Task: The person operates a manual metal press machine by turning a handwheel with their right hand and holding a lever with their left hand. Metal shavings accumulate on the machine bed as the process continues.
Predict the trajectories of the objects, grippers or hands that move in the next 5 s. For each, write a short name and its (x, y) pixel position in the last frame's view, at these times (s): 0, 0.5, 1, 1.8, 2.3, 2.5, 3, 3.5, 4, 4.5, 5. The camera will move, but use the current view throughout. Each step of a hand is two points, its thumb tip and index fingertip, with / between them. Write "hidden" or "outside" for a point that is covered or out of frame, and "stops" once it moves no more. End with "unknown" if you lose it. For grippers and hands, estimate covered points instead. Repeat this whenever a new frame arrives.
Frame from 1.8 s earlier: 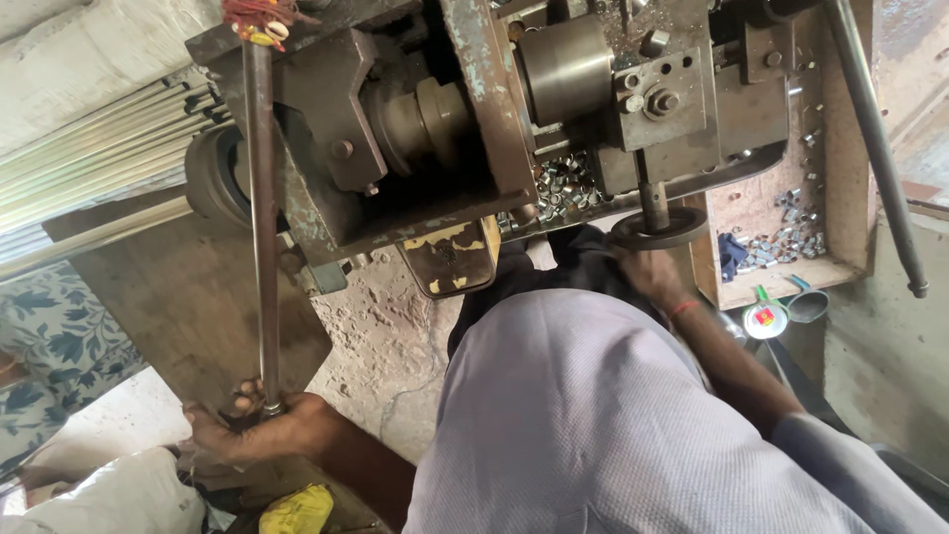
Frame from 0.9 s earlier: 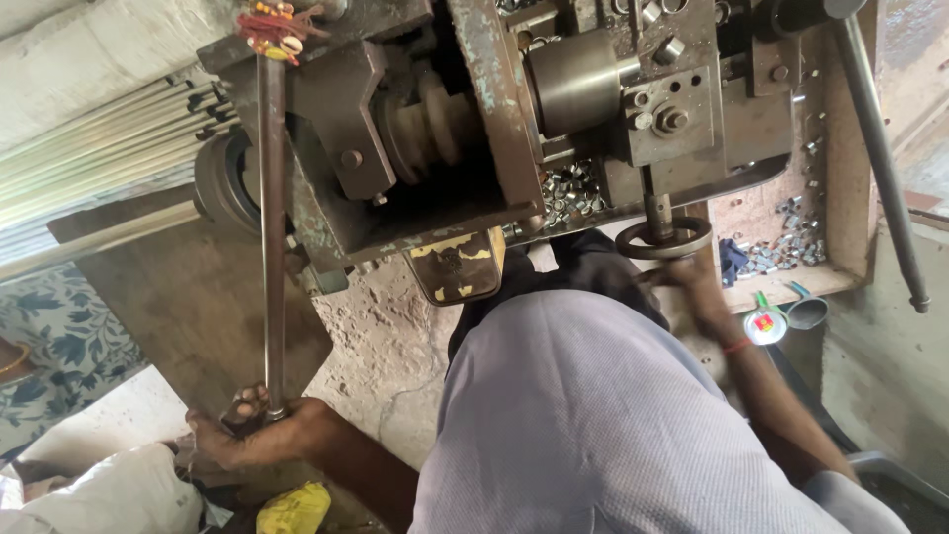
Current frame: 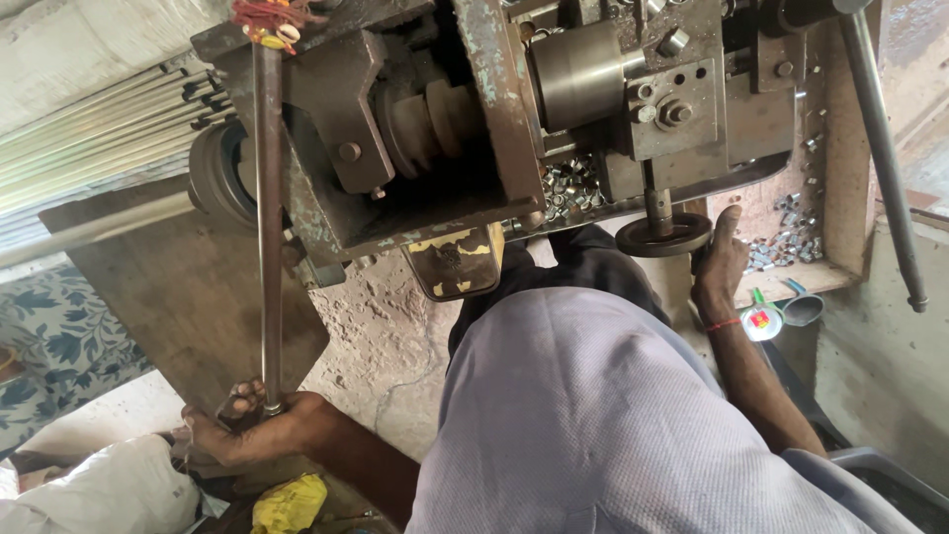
left hand: (191, 425)/(198, 405) (202, 434)/(190, 402) (234, 395)/(193, 408) (193, 427)/(195, 404) (216, 426)/(191, 406) (213, 435)/(189, 407) (199, 427)/(195, 399) (254, 390)/(218, 418) (249, 402)/(200, 415) (212, 437)/(196, 404) (209, 433)/(204, 403)
right hand: (739, 210)/(706, 260) (615, 252)/(613, 246) (621, 257)/(626, 252) (621, 261)/(625, 274) (744, 204)/(700, 247) (745, 199)/(702, 247) (673, 242)/(670, 252) (658, 241)/(651, 231) (657, 249)/(657, 240) (740, 218)/(696, 258) (745, 213)/(698, 248)

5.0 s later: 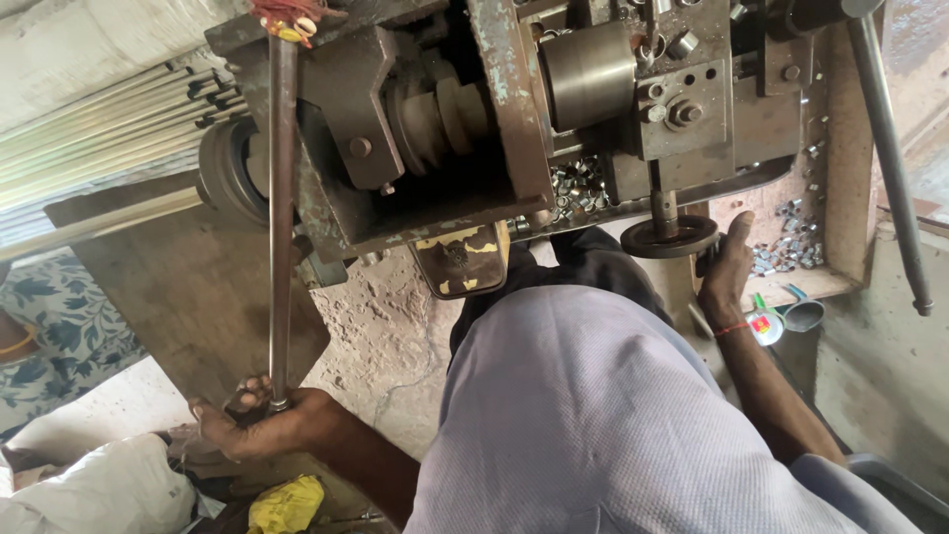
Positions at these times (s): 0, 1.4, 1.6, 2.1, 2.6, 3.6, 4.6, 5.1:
left hand: (208, 428)/(202, 398) (246, 382)/(198, 405) (246, 383)/(204, 408) (222, 422)/(198, 398) (236, 404)/(203, 405) (239, 390)/(196, 406) (201, 430)/(196, 398) (229, 405)/(201, 400)
right hand: (746, 216)/(699, 251) (661, 242)/(662, 234) (643, 257)/(646, 248) (748, 215)/(708, 260) (634, 256)/(641, 254) (664, 263)/(652, 257) (749, 218)/(706, 263) (624, 252)/(628, 257)

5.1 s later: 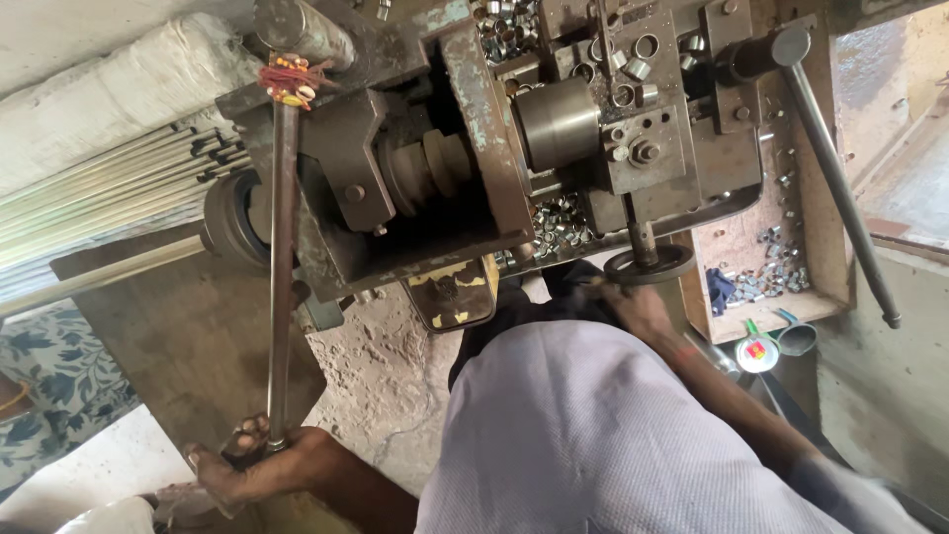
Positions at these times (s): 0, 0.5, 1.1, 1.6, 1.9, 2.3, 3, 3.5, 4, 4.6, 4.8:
left hand: (226, 448)/(198, 445) (264, 420)/(219, 453) (231, 458)/(203, 441) (203, 463)/(210, 437) (203, 458)/(211, 433) (202, 466)/(203, 433) (239, 436)/(204, 454) (209, 478)/(196, 447) (220, 481)/(200, 440) (206, 472)/(198, 438) (209, 478)/(193, 442)
right hand: (607, 280)/(612, 285) (612, 275)/(621, 272) (661, 272)/(662, 270) (714, 236)/(675, 272) (722, 236)/(687, 281) (603, 279)/(615, 267) (637, 263)/(634, 259) (619, 275)/(620, 281) (723, 234)/(693, 283) (608, 277)/(614, 273) (665, 267)/(670, 277)

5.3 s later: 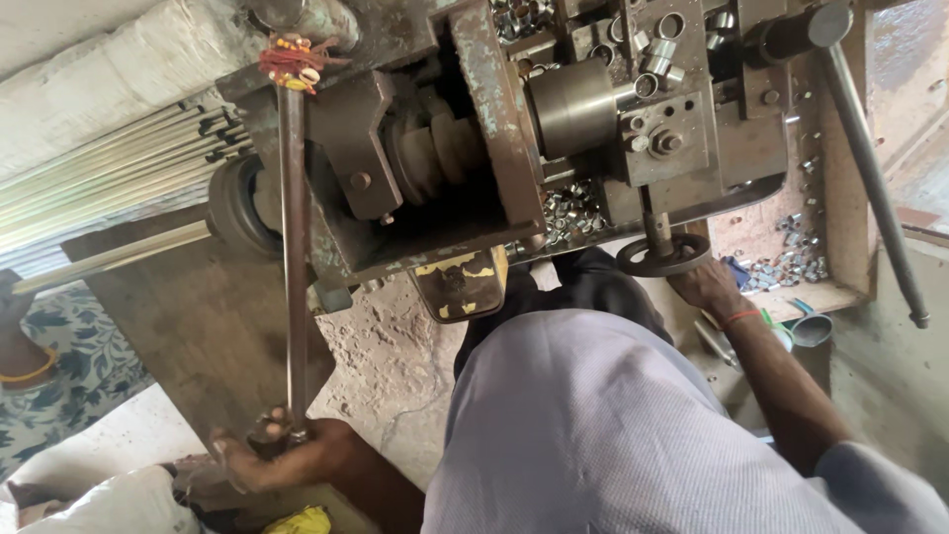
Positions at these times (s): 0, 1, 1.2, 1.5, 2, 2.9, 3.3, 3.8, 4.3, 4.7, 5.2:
left hand: (265, 416)/(223, 448) (206, 460)/(205, 427) (209, 469)/(199, 431) (212, 458)/(205, 428) (217, 454)/(208, 421) (215, 456)/(205, 428) (217, 460)/(205, 431) (213, 454)/(209, 425) (266, 406)/(218, 439) (271, 432)/(236, 447) (216, 464)/(206, 431)
right hand: (659, 254)/(650, 241) (734, 238)/(694, 279) (735, 238)/(700, 286) (702, 252)/(677, 282) (671, 282)/(657, 298) (633, 276)/(636, 277) (736, 231)/(689, 259) (713, 243)/(686, 285) (687, 270)/(667, 288) (657, 257)/(655, 255) (640, 270)/(642, 264)

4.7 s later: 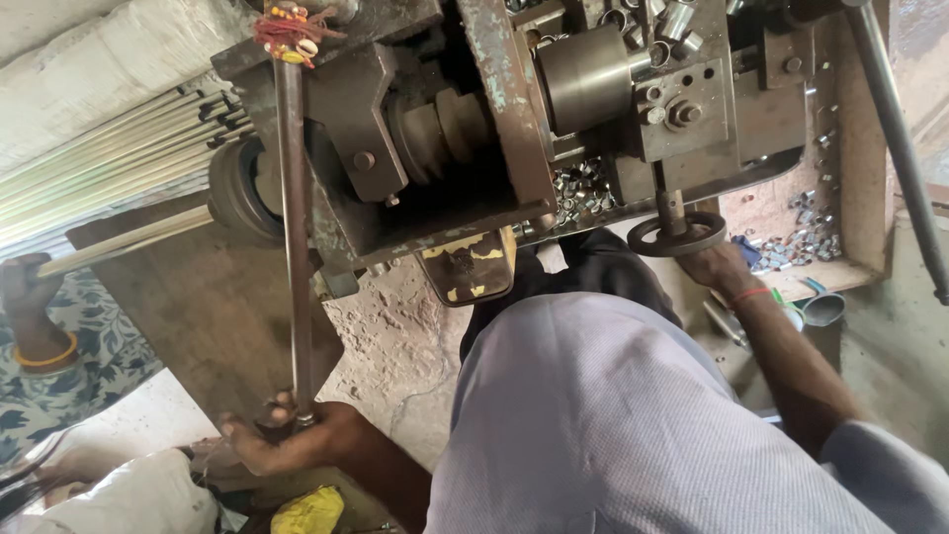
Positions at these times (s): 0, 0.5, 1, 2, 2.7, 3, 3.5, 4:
left hand: (274, 415)/(240, 431) (221, 447)/(211, 415) (267, 403)/(229, 418) (270, 394)/(222, 424) (268, 399)/(225, 431) (231, 447)/(210, 416) (227, 438)/(226, 413) (266, 404)/(223, 418)
right hand: (667, 238)/(665, 236) (649, 252)/(651, 245) (757, 206)/(715, 254) (648, 274)/(640, 267) (685, 244)/(694, 247) (699, 233)/(679, 247) (768, 211)/(724, 257) (664, 246)/(661, 233)

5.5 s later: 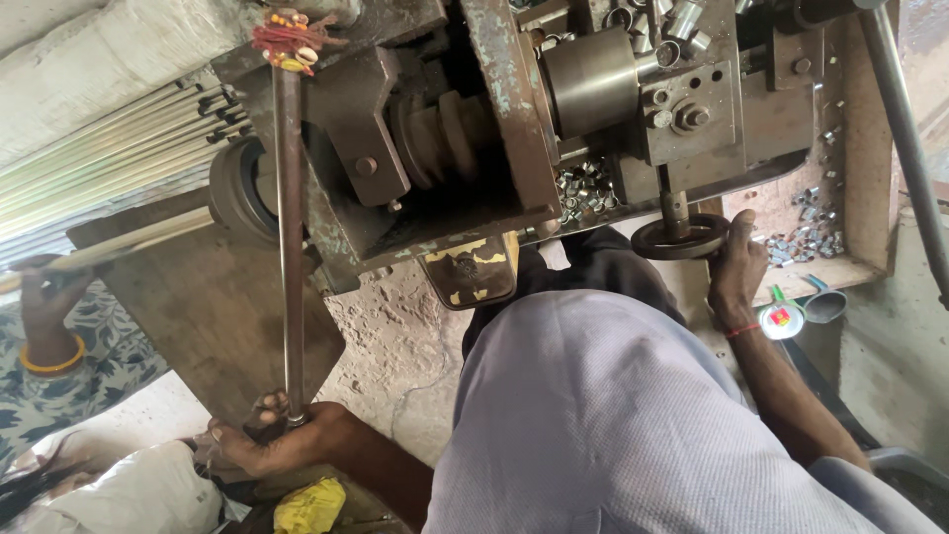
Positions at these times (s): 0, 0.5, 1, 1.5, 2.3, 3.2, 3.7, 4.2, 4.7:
left hand: (260, 412)/(225, 422) (242, 439)/(224, 421) (223, 437)/(212, 410) (228, 439)/(207, 414) (222, 442)/(216, 411) (234, 441)/(212, 416) (271, 395)/(237, 422) (217, 434)/(208, 414) (224, 443)/(210, 412)
right hand: (752, 215)/(697, 231) (724, 229)/(699, 264) (689, 261)/(684, 267) (636, 250)/(639, 236) (757, 212)/(705, 235) (680, 237)/(681, 233) (673, 240)/(661, 228) (669, 245)/(668, 234) (755, 205)/(701, 229)

